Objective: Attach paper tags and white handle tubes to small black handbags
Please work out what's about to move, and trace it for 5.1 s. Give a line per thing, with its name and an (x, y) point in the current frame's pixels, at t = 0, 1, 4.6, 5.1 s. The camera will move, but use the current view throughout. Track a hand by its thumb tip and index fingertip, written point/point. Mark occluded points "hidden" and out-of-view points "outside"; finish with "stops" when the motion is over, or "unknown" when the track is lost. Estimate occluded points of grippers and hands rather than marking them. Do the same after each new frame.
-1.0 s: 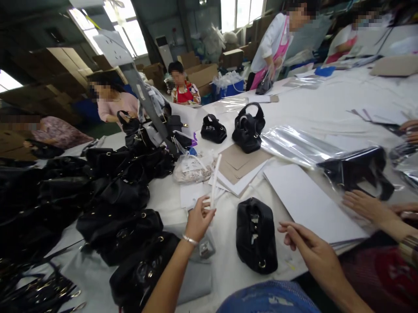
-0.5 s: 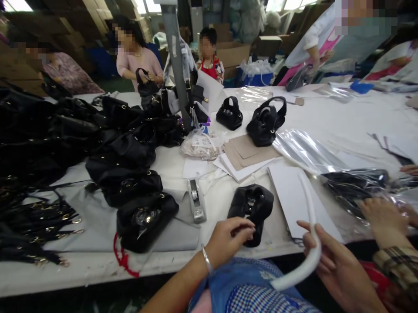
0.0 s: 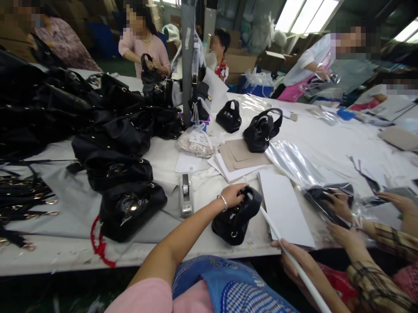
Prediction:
white handle tube: (294, 263) (301, 243) hidden hidden
right hand: (280, 238)/(270, 245) (276, 207)/(269, 214) unknown

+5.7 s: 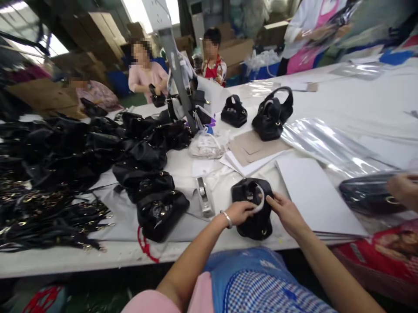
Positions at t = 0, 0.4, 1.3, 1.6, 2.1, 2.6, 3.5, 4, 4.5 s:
small black handbag: (252, 209) (255, 208) (261, 209) (262, 210) (262, 209) (261, 209) (250, 206) (253, 215) (246, 202)
white handle tube: (261, 199) (263, 198) (268, 201) (268, 204) (270, 205) (269, 204) hidden hidden hidden
left hand: (256, 214)/(262, 210) (254, 212)/(258, 208) (257, 210)/(261, 209) (257, 211)/(261, 210) (257, 208)/(262, 206) (257, 208)/(262, 207) (268, 213)/(270, 202) (258, 197)/(259, 196) (257, 184)/(254, 185)
right hand: (268, 197)/(262, 191) (268, 199)/(263, 191) (267, 219)/(269, 206) (264, 220)/(269, 208) (266, 220)/(270, 208) (267, 222)/(271, 210) (268, 207)/(264, 195) (259, 196)/(256, 192) (261, 199)/(256, 196)

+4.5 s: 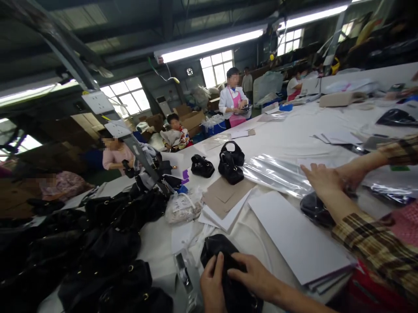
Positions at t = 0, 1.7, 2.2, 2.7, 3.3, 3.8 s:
small black handbag: (230, 274) (212, 158) stops
small black handbag: (202, 166) (202, 166) (200, 168) (207, 180) (233, 274) (239, 272)
right hand: (231, 273)/(227, 270) (210, 145)/(211, 148) (190, 159)/(193, 159) (195, 170)/(195, 170) (218, 264)/(218, 262) (227, 275)/(224, 264)

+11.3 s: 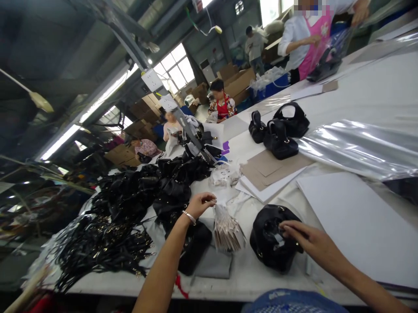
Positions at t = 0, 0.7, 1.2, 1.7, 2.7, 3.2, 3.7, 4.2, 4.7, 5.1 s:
small black handbag: (276, 237) (278, 229) stops
bundle of paper tags: (227, 230) (238, 259) (242, 259) (234, 253) (244, 272) (243, 282) (242, 292) (233, 303) (238, 296) (254, 267)
left hand: (215, 204)/(215, 199) (210, 219)/(207, 210) (229, 238)/(221, 218) (229, 239)/(222, 229) (234, 256)/(236, 249) (242, 281)/(240, 265) (225, 278)/(224, 273) (211, 286)/(213, 283) (205, 285)/(205, 267) (178, 288)/(184, 302)
right hand: (285, 229)/(279, 228) (232, 228)/(238, 240) (235, 241)/(243, 253) (230, 252)/(228, 242) (238, 264)/(238, 261) unknown

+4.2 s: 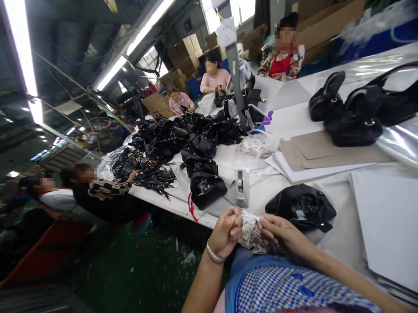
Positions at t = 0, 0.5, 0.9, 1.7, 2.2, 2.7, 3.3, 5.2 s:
bundle of paper tags: (255, 233) (259, 232) (280, 221) (269, 226) (263, 224) (255, 218) (258, 220) (262, 182)
left hand: (237, 216)/(237, 216) (233, 213)/(233, 203) (207, 207)/(209, 217) (258, 214)/(257, 216) (258, 216)/(259, 212) (243, 203)/(246, 203) (246, 214)/(248, 216) (274, 229)/(275, 215)
right hand: (262, 218)/(269, 236) (259, 223)/(265, 237) (276, 217)/(280, 229) (268, 216)/(275, 232) (260, 214)/(268, 231) (254, 206)/(258, 221) (252, 217)/(253, 226) (253, 163)/(253, 165)

